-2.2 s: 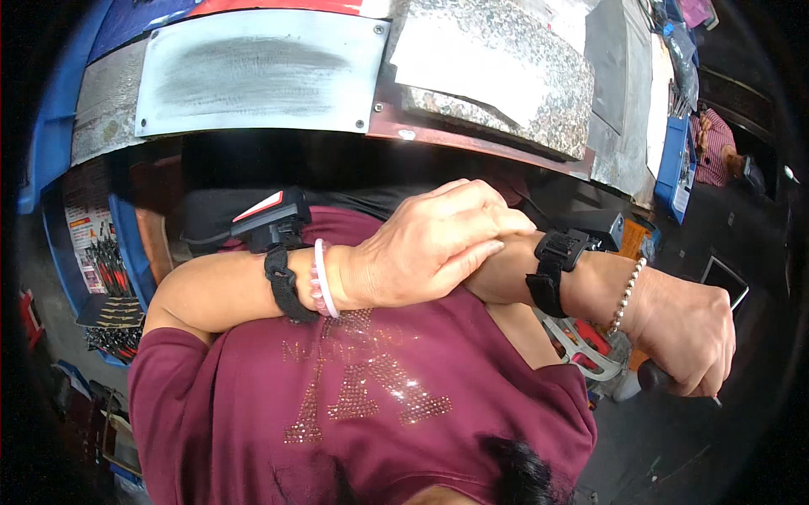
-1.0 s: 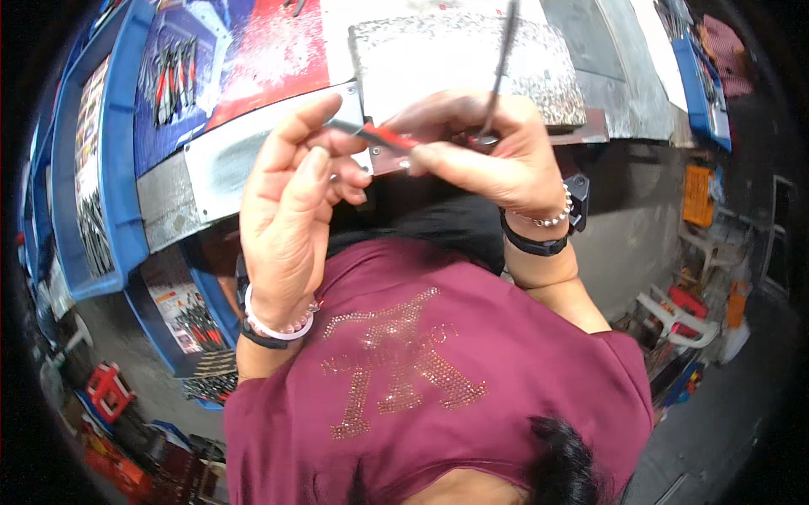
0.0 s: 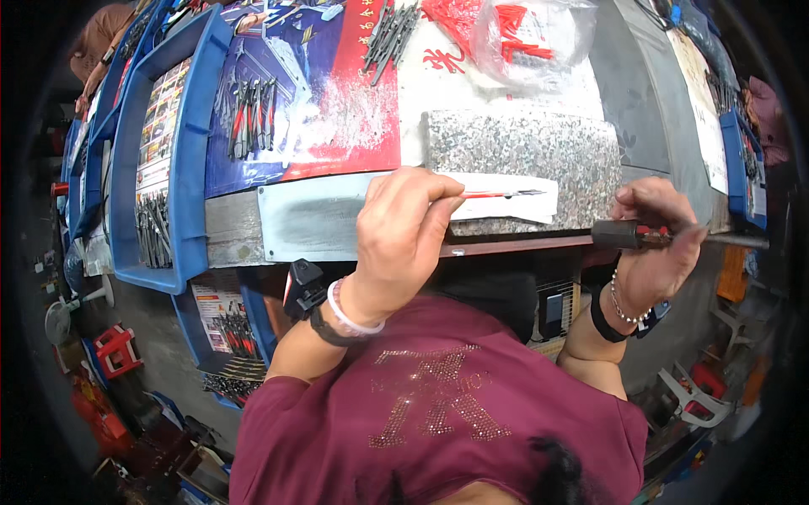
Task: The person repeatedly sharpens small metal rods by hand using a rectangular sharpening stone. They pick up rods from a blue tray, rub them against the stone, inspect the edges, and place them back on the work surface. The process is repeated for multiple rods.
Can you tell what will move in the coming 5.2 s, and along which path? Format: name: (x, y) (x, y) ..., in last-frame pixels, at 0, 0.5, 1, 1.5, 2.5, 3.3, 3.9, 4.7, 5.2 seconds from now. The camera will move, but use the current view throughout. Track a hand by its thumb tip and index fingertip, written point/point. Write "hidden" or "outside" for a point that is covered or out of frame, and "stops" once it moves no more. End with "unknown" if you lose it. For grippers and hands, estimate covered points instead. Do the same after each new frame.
screwdriver with black and red handle: (667, 236) (644, 265) (553, 188) (502, 206) (561, 191) (610, 253) (545, 196) (592, 246) (561, 239)
black rod with red insert: (496, 194) (486, 199) (472, 201) (460, 201) (480, 200) (482, 199) (465, 201) (482, 198) (481, 206)
left hand: (453, 200)/(454, 193) (452, 207)/(459, 198) (439, 207)/(441, 195) (436, 208)/(433, 197) (439, 209)/(437, 199) (436, 207)/(436, 198) (437, 205)/(435, 197) (432, 206)/(431, 197) (417, 233)/(416, 224)
right hand: (699, 231)/(630, 189) (625, 253)/(563, 196) (504, 179)/(503, 187) (472, 192)/(469, 178) (570, 175)/(522, 167) (587, 218)/(520, 193) (528, 183)/(494, 178) (612, 225)/(577, 214) (530, 226)/(517, 205)

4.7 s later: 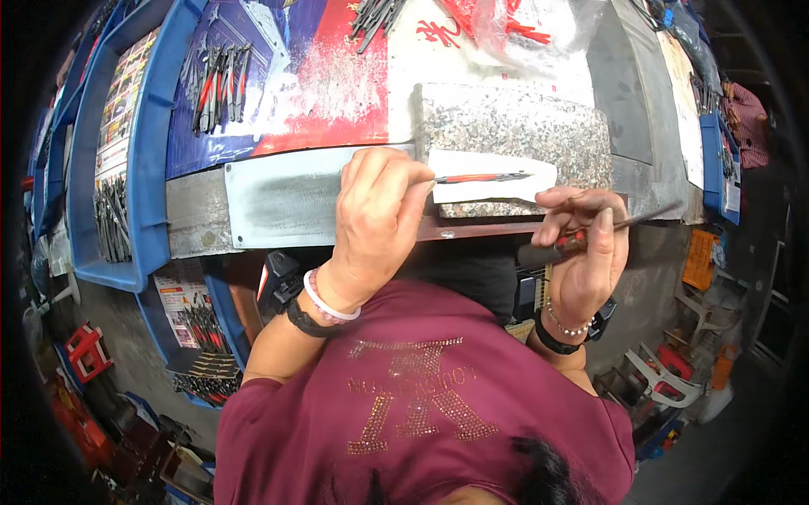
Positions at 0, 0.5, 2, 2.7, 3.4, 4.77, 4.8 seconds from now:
screwdriver with black and red handle: (592, 232) (560, 225) (519, 205) (525, 204) (528, 223) (513, 193) (519, 189)
black rod with red insert: (475, 178) (482, 186) (452, 215) (471, 208) (513, 229) (453, 193) (457, 189)
left hand: (421, 185)/(421, 175) (409, 214)/(411, 204) (433, 249)/(438, 197) (455, 250)/(457, 199) outside (443, 238)/(436, 188) (447, 230)/(441, 181)
right hand: (612, 212)/(577, 199) (529, 209)/(514, 187) (467, 198)/(465, 183) (498, 180)/(472, 204) (556, 172)/(513, 200) (465, 180)/(452, 202) (473, 174)/(459, 196)

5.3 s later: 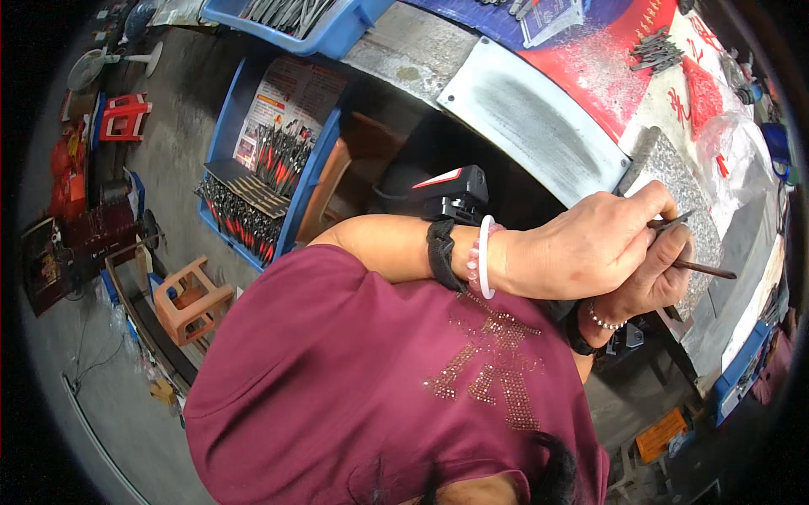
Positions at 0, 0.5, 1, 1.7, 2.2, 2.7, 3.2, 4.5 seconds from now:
screwdriver with black and red handle: (680, 264) (672, 278) (668, 289) (647, 274) (638, 288) (667, 288) (646, 284) (629, 282)
black rod with red insert: (657, 225) (658, 239) (652, 246) (639, 236) (629, 236) (631, 265) (625, 252) (609, 231)
left hand: (641, 236)/(663, 213) (630, 245)/(664, 224) (629, 255)/(651, 233) (616, 243)/(638, 224) (610, 245)/(624, 227) (617, 263)/(632, 238) (608, 261)/(635, 238) (593, 238)/(610, 214)
right hand: (683, 227)/(649, 234) (680, 240)/(641, 243) (674, 246)/(641, 253) (648, 232)/(627, 241) (618, 238)/(630, 241) (648, 255)/(637, 261) (639, 248)/(625, 243) (594, 233)/(606, 233)

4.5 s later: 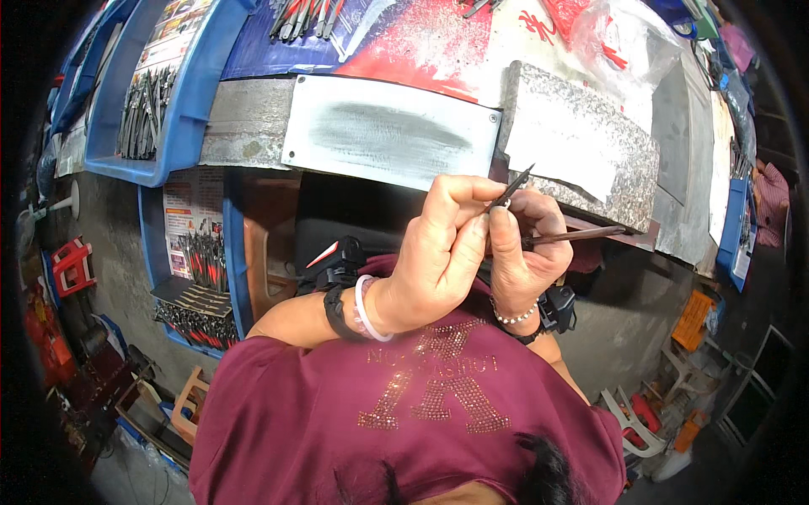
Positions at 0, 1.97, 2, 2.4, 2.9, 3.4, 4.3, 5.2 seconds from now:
screwdriver with black and red handle: (550, 239) (508, 201) (509, 201) (492, 211) (452, 229) (459, 256) (459, 237) (462, 249)
black rod with red insert: (501, 199) outside outside hidden hidden hidden hidden hidden
left hand: (484, 217)/(491, 184) (318, 2)/outside (319, 3)/outside outside (398, 245)/(411, 232) outside (533, 469)/outside outside
right hand: (488, 208)/(501, 201) (478, 204)/(466, 205) (479, 205)/(466, 207) (466, 221)/(462, 219) (429, 244)/(432, 235) (428, 271)/(432, 262) (432, 249)/(435, 241) (446, 262)/(445, 253)

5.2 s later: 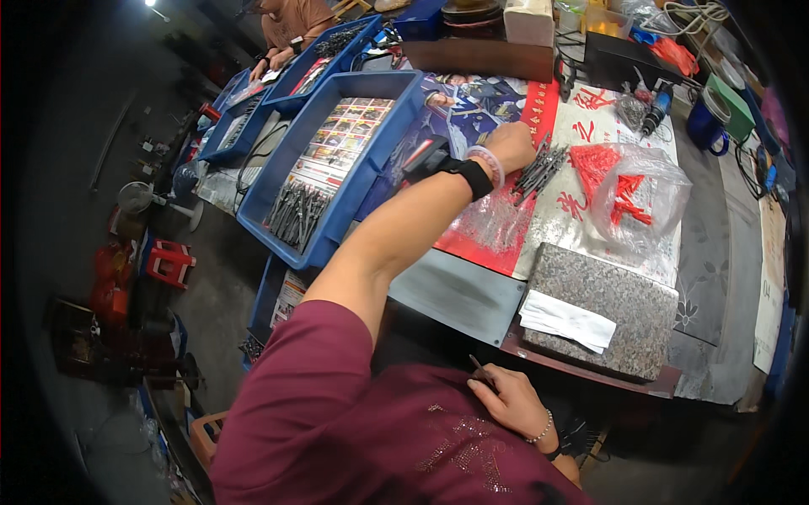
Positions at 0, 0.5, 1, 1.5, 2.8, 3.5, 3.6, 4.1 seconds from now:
screwdriver with black and red handle: (488, 379) (482, 372) (479, 378) (580, 377) (666, 194) (435, 390) (419, 373) (396, 404)
thin curved black rod: hidden (543, 145) (540, 142) (522, 163) (479, 308) (501, 192) (504, 198) (483, 226)
left hand: (525, 148)/(521, 147) (531, 154)/(532, 155) (528, 152)/(523, 141) (500, 166)/(503, 142) (479, 286)/(498, 276) (470, 178)/(474, 177) (476, 176)/(483, 174) (514, 280)/(522, 272)
right hand: (472, 385)/(475, 380) (468, 380)/(475, 376) (466, 385)/(474, 381) (552, 388)/(554, 379) (663, 201)/(665, 190) (432, 390)/(414, 371) (414, 371)/(395, 350) (389, 360)/(353, 345)

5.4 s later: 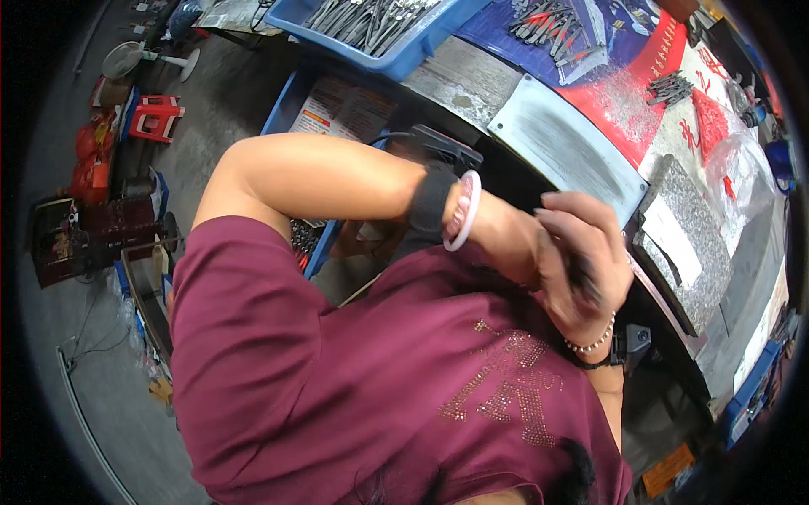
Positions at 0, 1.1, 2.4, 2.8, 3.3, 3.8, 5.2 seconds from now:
screwdriver with black and red handle: (582, 275) (520, 235) (541, 237) (521, 239) (510, 236) (609, 292) (731, 185)
thin curved black rod: hidden (608, 46) hidden hidden hidden (652, 122) (613, 136)
left hand: (528, 282)/(542, 285) (559, 21)/(560, 19) (665, 72)/(678, 68) (656, 103)/(665, 94) (637, 103)/(658, 97) (625, 67)/(636, 68) (621, 204)/(643, 189)
right hand: (539, 234)/(542, 212) (491, 212)/(496, 175) (516, 210)/(534, 170) (500, 228)/(516, 173) (484, 238)/(493, 183) (574, 266)/(576, 250) (727, 186)/(731, 180)

